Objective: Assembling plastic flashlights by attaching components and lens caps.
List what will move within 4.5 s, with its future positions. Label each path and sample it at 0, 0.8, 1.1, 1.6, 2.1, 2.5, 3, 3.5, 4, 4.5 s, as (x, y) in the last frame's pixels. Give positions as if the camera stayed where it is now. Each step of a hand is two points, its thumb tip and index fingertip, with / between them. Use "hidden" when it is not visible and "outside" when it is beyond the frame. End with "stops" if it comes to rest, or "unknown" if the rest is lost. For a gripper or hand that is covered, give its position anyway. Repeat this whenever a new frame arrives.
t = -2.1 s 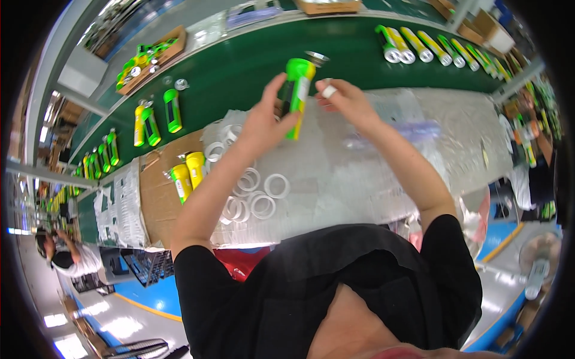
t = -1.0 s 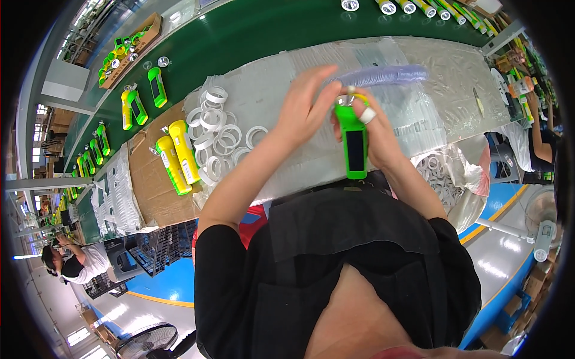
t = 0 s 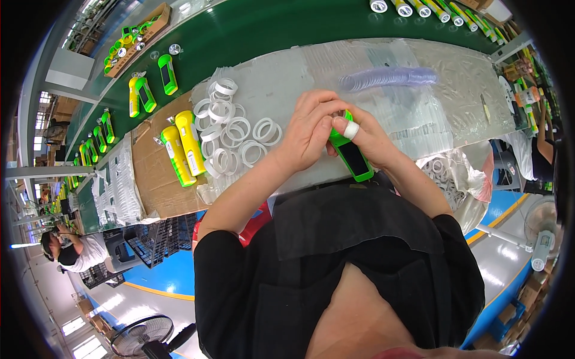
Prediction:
green and yellow flashlight: (350, 150) (335, 101) (333, 102) (348, 100) (352, 103) (353, 102) (343, 59) outside (383, 3) (383, 3)
yellow flashlight with green side: (178, 156) (178, 156) (178, 156) (178, 156) (178, 156) (178, 156) (178, 156) (182, 149) (268, 106) (360, 151)
white plastic lens ring: hidden (275, 79) (320, 67) (353, 72) (364, 72) (370, 75) (352, 44) (375, 10) (390, 11) (390, 11)
clear plastic lens: (337, 114) (331, 78) (339, 76) (353, 72) hidden hidden hidden hidden hidden hidden
left hand: (329, 119)/(345, 102) (286, 103)/(277, 91) (324, 97)/(320, 74) (354, 106)/(350, 72) (370, 99)/(361, 75) (371, 99)/(370, 69) (337, 88)/(327, 51) (186, 141)/(165, 133) (269, 109)/(244, 74) (322, 54)/(360, 69)
right hand: (335, 117)/(321, 112) (323, 82)/(319, 65) (323, 84)/(315, 64) (361, 85)/(354, 56) (363, 88)/(369, 63) (368, 86)/(372, 65) (350, 37)/(340, 33) (371, 0)/outside (287, 72)/(271, 70) (356, 130)/(333, 117)

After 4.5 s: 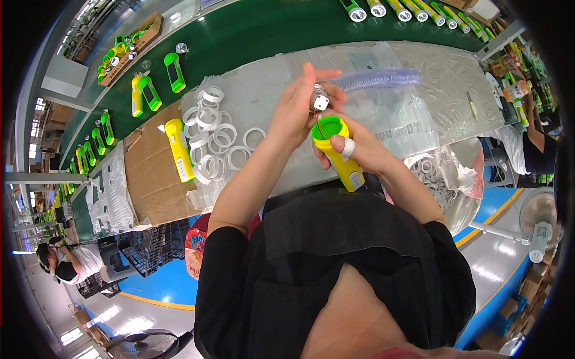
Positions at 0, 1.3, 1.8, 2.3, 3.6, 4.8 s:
yellow flashlight with green side: (339, 153) (354, 139) (332, 152) (314, 110) (327, 108) (338, 116)
white plastic lens ring: hidden hidden hidden hidden (335, 82) (353, 76)
clear plastic lens: hidden (346, 106) (331, 97) (314, 89) (335, 82) hidden
left hand: (299, 61)/(338, 74) (336, 114)/(346, 96) (315, 121)/(328, 111) (283, 121)/(271, 94) (340, 109)/(332, 85) (357, 103)/(348, 80)
right hand: (332, 132)/(312, 122) (348, 110)/(335, 102) (324, 120)/(308, 112) (312, 95)/(299, 83) (343, 93)/(331, 65) (346, 86)/(368, 68)

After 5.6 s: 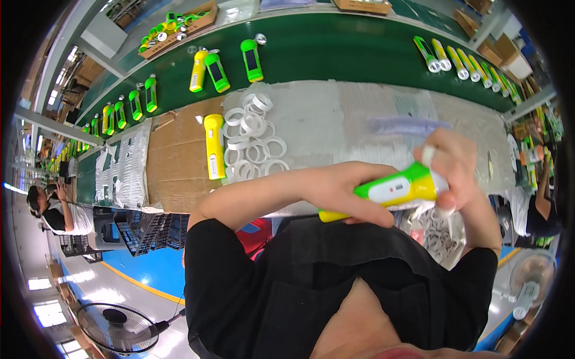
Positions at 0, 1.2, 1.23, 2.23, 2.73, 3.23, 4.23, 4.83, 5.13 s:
yellow flashlight with green side: (386, 193) (435, 59) stops
green and yellow flashlight: (252, 60) (383, 141) (385, 150) (413, 184) (392, 183) (351, 167) (367, 145) (382, 156) (383, 158)
white plastic lens ring: (440, 180) (440, 66) stops
white plastic lens ring: hidden hidden hidden hidden hidden hidden (351, 117) (380, 126) (384, 124)
clear plastic lens: hidden hidden hidden (366, 122) (383, 145) (355, 134) hidden (380, 125) (384, 123)
left hand: (386, 199)/(398, 163) (362, 122)/(362, 94) (367, 115)/(368, 92) (374, 130)/(368, 107) (375, 154)/(387, 138) (337, 152)/(345, 123) (347, 145)/(353, 122) (381, 150)/(377, 124) (385, 149)/(383, 125)
right hand: (430, 150)/(417, 125) (370, 121)/(364, 112) (370, 132)/(362, 119) (409, 145)/(393, 134) (381, 151)/(368, 140) (360, 134)/(346, 122) (353, 131)/(353, 103) (392, 140)/(383, 116) (394, 138)/(391, 119)

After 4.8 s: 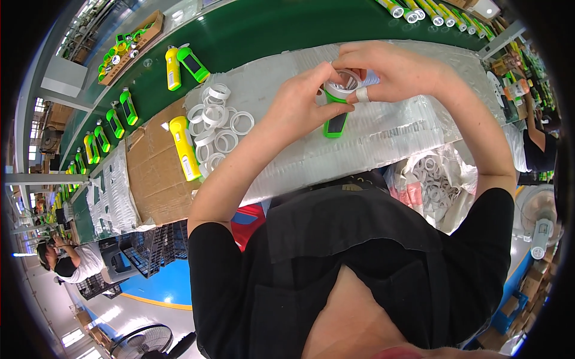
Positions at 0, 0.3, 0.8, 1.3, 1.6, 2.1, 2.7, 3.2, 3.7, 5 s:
green and yellow flashlight: (337, 108) (339, 109) (340, 109) (343, 109) (344, 111) (345, 109) (344, 111) (343, 108) (332, 61) (393, 1)
green and yellow flashlight: (193, 65) (193, 65) (193, 65) (193, 65) (193, 65) (193, 65) (193, 65) (193, 65) (193, 65) (337, 142)
white plastic lens ring: (341, 83) (345, 80) (352, 73) (359, 72) (362, 75) (363, 71) (360, 72) (361, 74) (347, 48) (403, 8)
left hand: (349, 108)/(337, 82) (353, 105)/(344, 82) (356, 99)/(347, 77) (361, 99)/(352, 78) (364, 102)/(356, 79) (365, 99)/(358, 77) (360, 99)/(350, 80) (362, 101)/(354, 73) (329, 85)/(327, 55) (330, 85)/(334, 85)
right hand: (358, 94)/(342, 72) (360, 92)/(351, 74) (345, 88)/(364, 64) (352, 84)/(372, 64) (359, 92)/(364, 72) (354, 84)/(368, 63) (354, 88)/(364, 69) (356, 90)/(358, 68) (340, 42)/(332, 37) (326, 131)/(313, 119)

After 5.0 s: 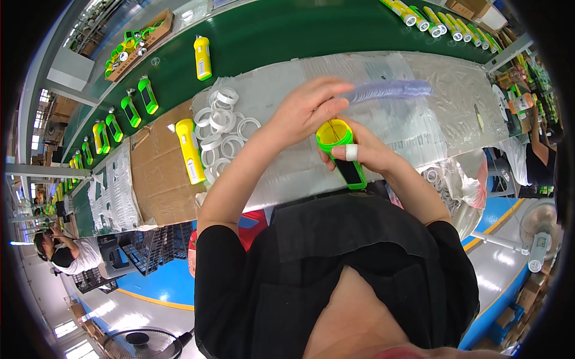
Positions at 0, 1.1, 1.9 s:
green and yellow flashlight: (344, 154) (381, 151) (333, 154)
clear plastic lens: hidden (338, 93) (324, 118)
left hand: (339, 97)/(343, 97) (348, 102)/(344, 79) (314, 127)/(331, 107)
right hand: (334, 143)/(320, 129) (387, 113)/(367, 106) (323, 124)/(308, 112)

